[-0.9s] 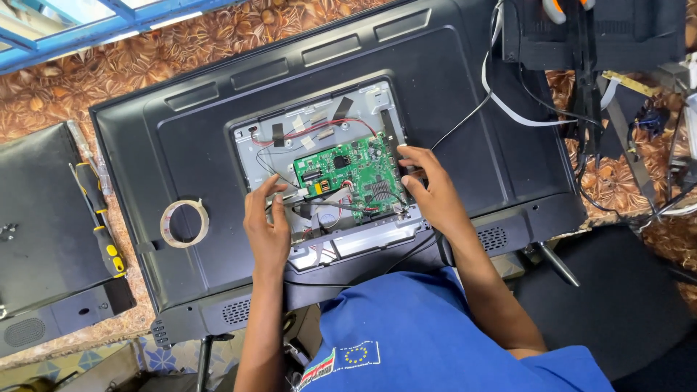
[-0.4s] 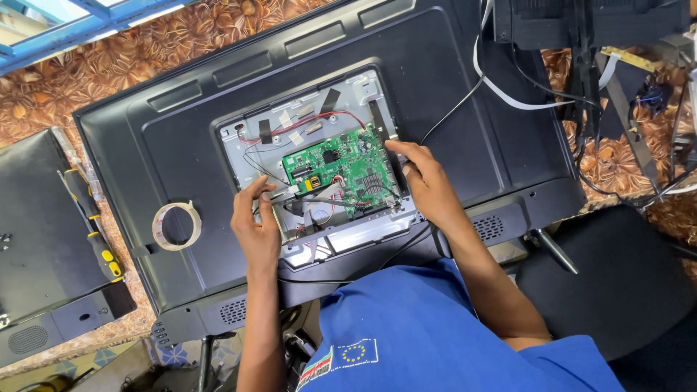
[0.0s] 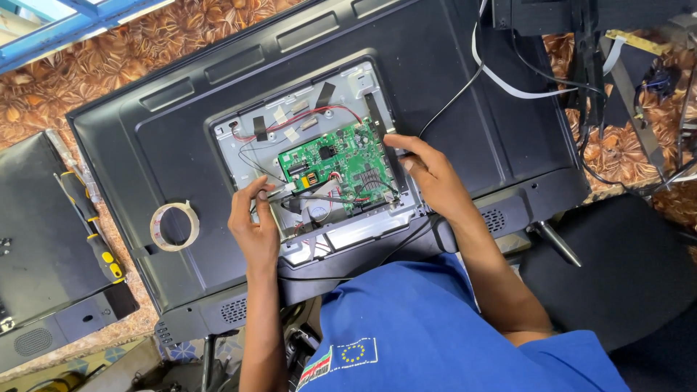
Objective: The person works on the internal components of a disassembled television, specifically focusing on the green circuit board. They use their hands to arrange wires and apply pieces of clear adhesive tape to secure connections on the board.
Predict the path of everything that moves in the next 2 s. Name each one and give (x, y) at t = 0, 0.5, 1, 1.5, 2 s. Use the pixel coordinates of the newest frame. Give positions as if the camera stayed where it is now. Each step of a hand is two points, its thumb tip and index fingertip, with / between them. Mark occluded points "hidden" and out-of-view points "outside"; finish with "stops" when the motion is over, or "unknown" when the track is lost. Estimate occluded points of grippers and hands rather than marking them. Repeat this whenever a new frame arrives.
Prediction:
left hand: (259, 192)/(266, 178) (371, 167)/(393, 157) (399, 136)/(419, 133) (400, 146)/(403, 152) (398, 155)/(409, 153)
right hand: (410, 161)/(384, 136) (437, 158)/(418, 131) (432, 157)/(416, 132) (430, 161)/(418, 132) (441, 155)/(433, 124)

